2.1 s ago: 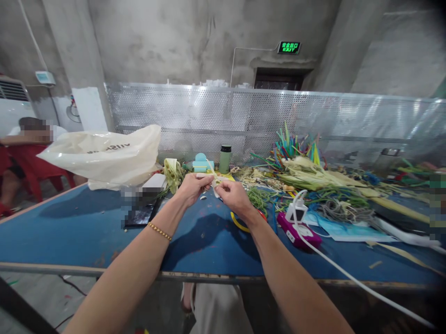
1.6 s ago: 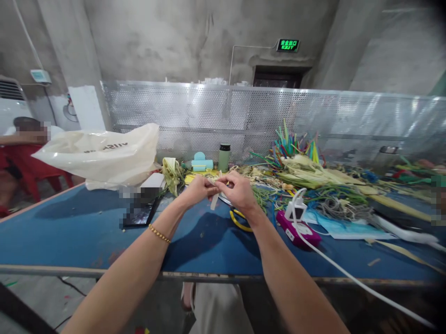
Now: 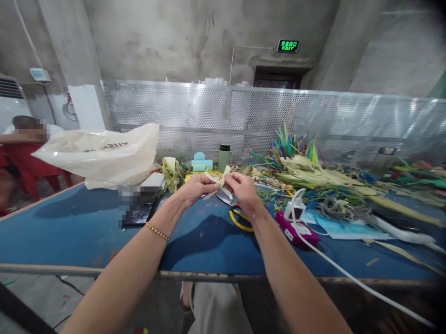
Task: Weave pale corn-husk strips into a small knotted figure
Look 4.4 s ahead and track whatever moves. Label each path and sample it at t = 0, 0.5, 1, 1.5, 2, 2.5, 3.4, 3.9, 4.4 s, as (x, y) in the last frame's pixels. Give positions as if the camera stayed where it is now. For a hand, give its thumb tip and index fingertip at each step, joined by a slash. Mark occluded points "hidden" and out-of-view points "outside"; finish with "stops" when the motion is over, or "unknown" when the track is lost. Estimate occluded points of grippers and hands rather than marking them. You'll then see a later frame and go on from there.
left hand: (223, 187)/(220, 191) (217, 174)/(213, 184) (216, 176)/(209, 183) (216, 177)/(208, 185) (222, 179)/(215, 185) (224, 190)/(219, 191) (219, 179)/(213, 180) (217, 177)/(210, 183) (225, 198)/(217, 201)
right hand: (222, 174)/(224, 182) (216, 182)/(218, 182) (216, 183)/(217, 186) (213, 185)/(216, 186) (218, 183)/(219, 184) (220, 180)/(223, 185) (216, 183)/(218, 191) (218, 181)/(220, 191) (220, 187)/(218, 189)

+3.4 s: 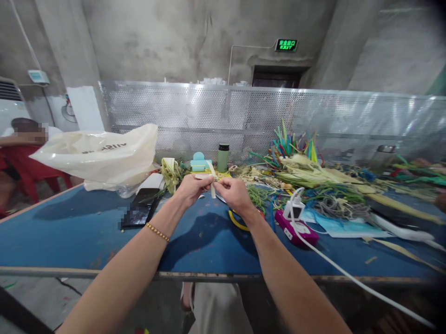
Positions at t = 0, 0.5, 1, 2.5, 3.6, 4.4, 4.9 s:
pale woven corn-husk figure: (213, 181) (212, 181) (217, 191) (218, 183) (218, 182) (219, 185) (201, 168)
left hand: (218, 179)/(212, 181) (216, 177)/(209, 183) (224, 198)/(216, 201) (222, 184)/(217, 183) (220, 181)/(216, 186) (216, 190)/(222, 191) (201, 175)/(206, 173)
right hand: (215, 183)/(217, 191) (216, 181)/(219, 191) (219, 187)/(217, 189) (217, 179)/(222, 185) (217, 180)/(224, 184) (217, 186)/(221, 190) (241, 164)/(238, 168)

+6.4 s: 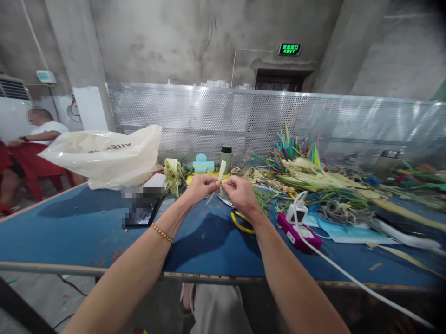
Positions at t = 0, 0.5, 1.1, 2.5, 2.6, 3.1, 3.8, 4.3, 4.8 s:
left hand: (222, 186)/(220, 191) (223, 186)/(221, 188) (227, 186)/(223, 192) (219, 187)/(218, 188) (219, 186)/(217, 187) (213, 178)/(212, 176) (217, 179)/(215, 185) stops
right hand: (223, 185)/(223, 189) (224, 183)/(224, 188) (223, 180)/(226, 186) (219, 182)/(220, 187) (218, 183)/(219, 187) (217, 182)/(221, 192) (215, 187)/(216, 194) stops

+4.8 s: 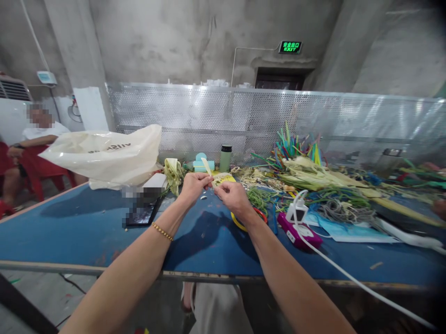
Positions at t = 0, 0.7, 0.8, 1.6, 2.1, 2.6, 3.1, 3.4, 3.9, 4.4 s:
pale woven corn-husk figure: (212, 178) (213, 177) (213, 177) (218, 180) (219, 181) (218, 182) (221, 185) stops
left hand: (215, 177)/(213, 184) (219, 178)/(215, 186) (218, 177)/(214, 188) (226, 184)/(222, 187) (224, 183)/(221, 185) (223, 185)/(219, 188) (227, 186)/(223, 192) (226, 191)/(220, 195) (222, 194)/(218, 198) (221, 192)/(221, 191)
right hand: (215, 188)/(217, 196) (214, 188)/(214, 196) (214, 189)/(213, 196) (221, 179)/(222, 182) (222, 179)/(224, 186) (224, 179)/(225, 185) (222, 181)/(224, 187) (222, 182)/(224, 189) (221, 184)/(224, 190) (222, 179)/(224, 187)

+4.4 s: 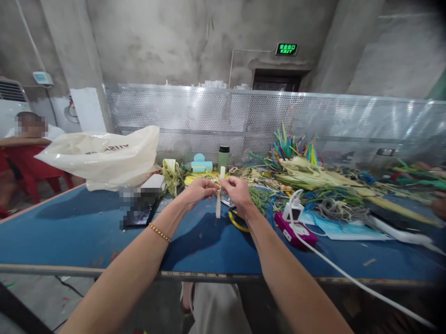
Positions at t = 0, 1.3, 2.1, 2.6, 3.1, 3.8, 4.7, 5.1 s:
pale woven corn-husk figure: (220, 187) (218, 182) (215, 183) (216, 184) (216, 183) (214, 180) stops
left hand: (219, 191)/(219, 191) (214, 184)/(214, 178) (221, 186)/(216, 190) (217, 188)/(215, 190) (218, 188)/(218, 187) (219, 184)/(215, 184) (216, 179)/(211, 185) (217, 180)/(212, 184)
right hand: (220, 179)/(222, 187) (216, 183)/(219, 185) (218, 183)/(220, 185) (220, 183)/(220, 185) (221, 180)/(220, 182) (226, 175)/(224, 178) (216, 184)/(216, 192) (216, 180)/(216, 186)

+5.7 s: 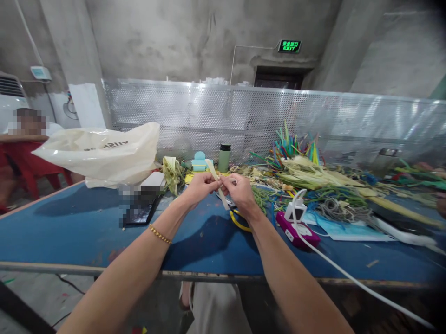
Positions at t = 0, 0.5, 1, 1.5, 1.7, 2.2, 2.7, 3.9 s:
pale woven corn-husk figure: (218, 182) (217, 181) (218, 181) (220, 183) (222, 183) (221, 183) (211, 180) (208, 176)
left hand: (225, 183)/(218, 188) (223, 184)/(216, 190) (221, 178)/(217, 184) (222, 190)/(219, 193) (222, 192)/(217, 195) (223, 193)/(220, 196) (212, 180)/(213, 179) (212, 173)/(213, 176)

